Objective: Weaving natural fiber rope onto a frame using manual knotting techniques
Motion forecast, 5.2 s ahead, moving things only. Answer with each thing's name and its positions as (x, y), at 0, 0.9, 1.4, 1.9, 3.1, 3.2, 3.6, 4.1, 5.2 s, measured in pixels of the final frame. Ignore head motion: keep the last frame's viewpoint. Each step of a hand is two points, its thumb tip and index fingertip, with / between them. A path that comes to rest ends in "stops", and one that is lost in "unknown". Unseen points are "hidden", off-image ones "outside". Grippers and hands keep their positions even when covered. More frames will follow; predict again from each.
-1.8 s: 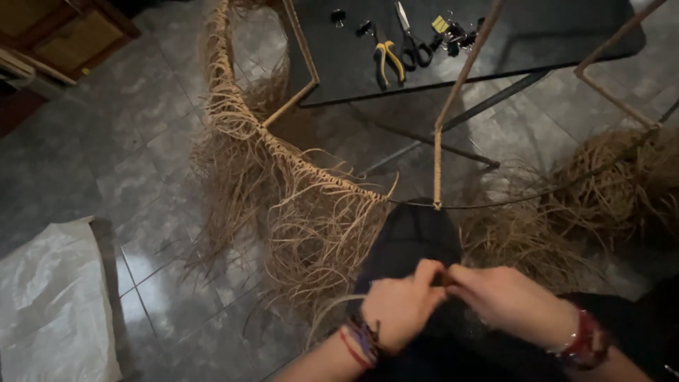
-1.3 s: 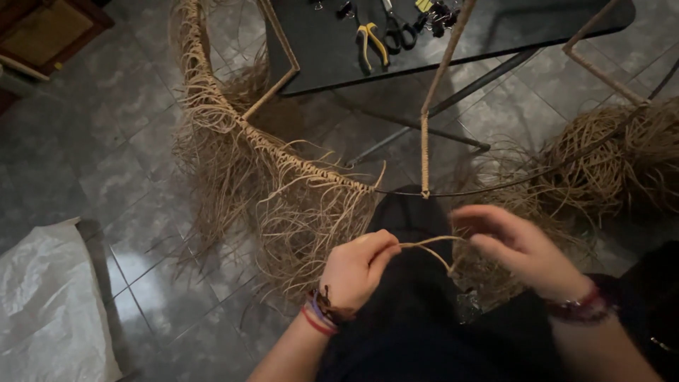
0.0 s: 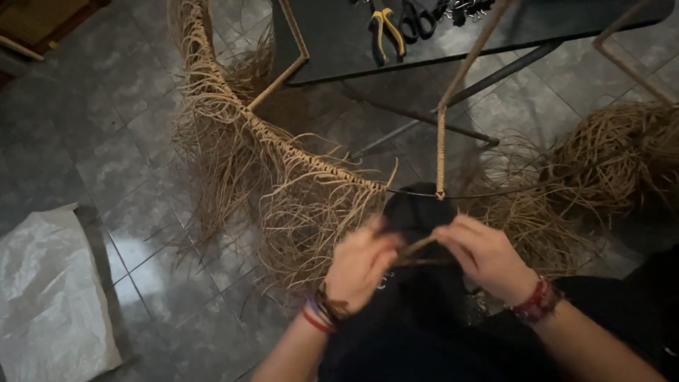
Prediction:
tan fiber rope strand: (420, 248) (423, 219) (427, 210) (415, 223) (410, 233) (409, 234) (400, 249) (387, 242) (385, 231)
left hand: (393, 251)/(402, 243) (415, 251)/(418, 248) (434, 192)/(425, 193) (414, 258)/(405, 265) (421, 275)/(431, 287) (421, 239)/(421, 257) (401, 298)/(405, 314) (404, 249)/(401, 259) (393, 219)/(386, 218)
right hand: (441, 243)/(432, 234) (428, 242)/(412, 235) (429, 217)/(434, 208) (419, 227)/(415, 235) (421, 225)/(407, 228) (413, 218)/(402, 221) (406, 221)/(390, 226) (400, 220)/(390, 225) (401, 228)/(389, 241)

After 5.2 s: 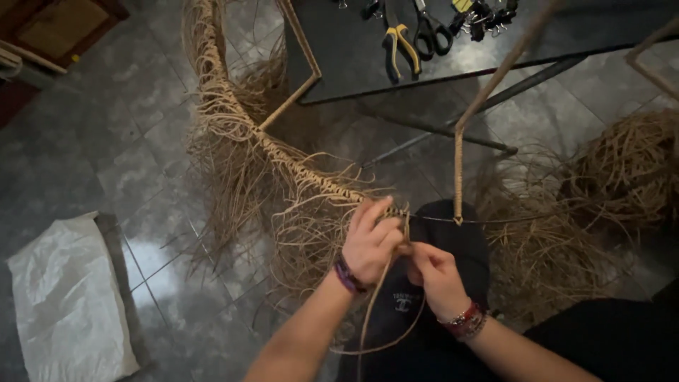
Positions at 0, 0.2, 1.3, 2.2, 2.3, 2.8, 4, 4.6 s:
tan fiber rope strand: hidden hidden hidden hidden hidden hidden (552, 331) (629, 318)
left hand: (406, 240)/(398, 238) (401, 218)/(394, 224) (401, 285)/(414, 277) (472, 295)/(489, 292) (540, 301)/(563, 304) (555, 280)/(563, 280) (608, 243)/(619, 259) (571, 327)/(612, 319)
right hand: (414, 247)/(401, 260) (418, 251)/(415, 250) (396, 290)/(388, 299) (458, 278)/(456, 258) (512, 311)/(512, 298) (585, 318)/(588, 320) (541, 371)/(523, 379) (610, 317)/(583, 325)

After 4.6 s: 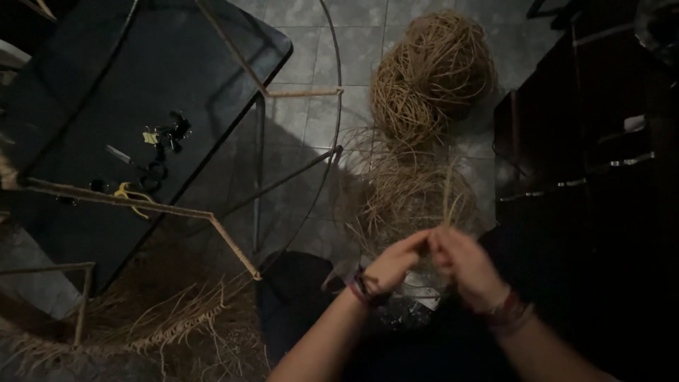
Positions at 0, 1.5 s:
tan fiber rope strand: (446, 221) (416, 214)
left hand: (420, 262)/(439, 230) (408, 236)/(413, 240)
right hand: (440, 229)/(434, 248) (410, 274)/(397, 251)

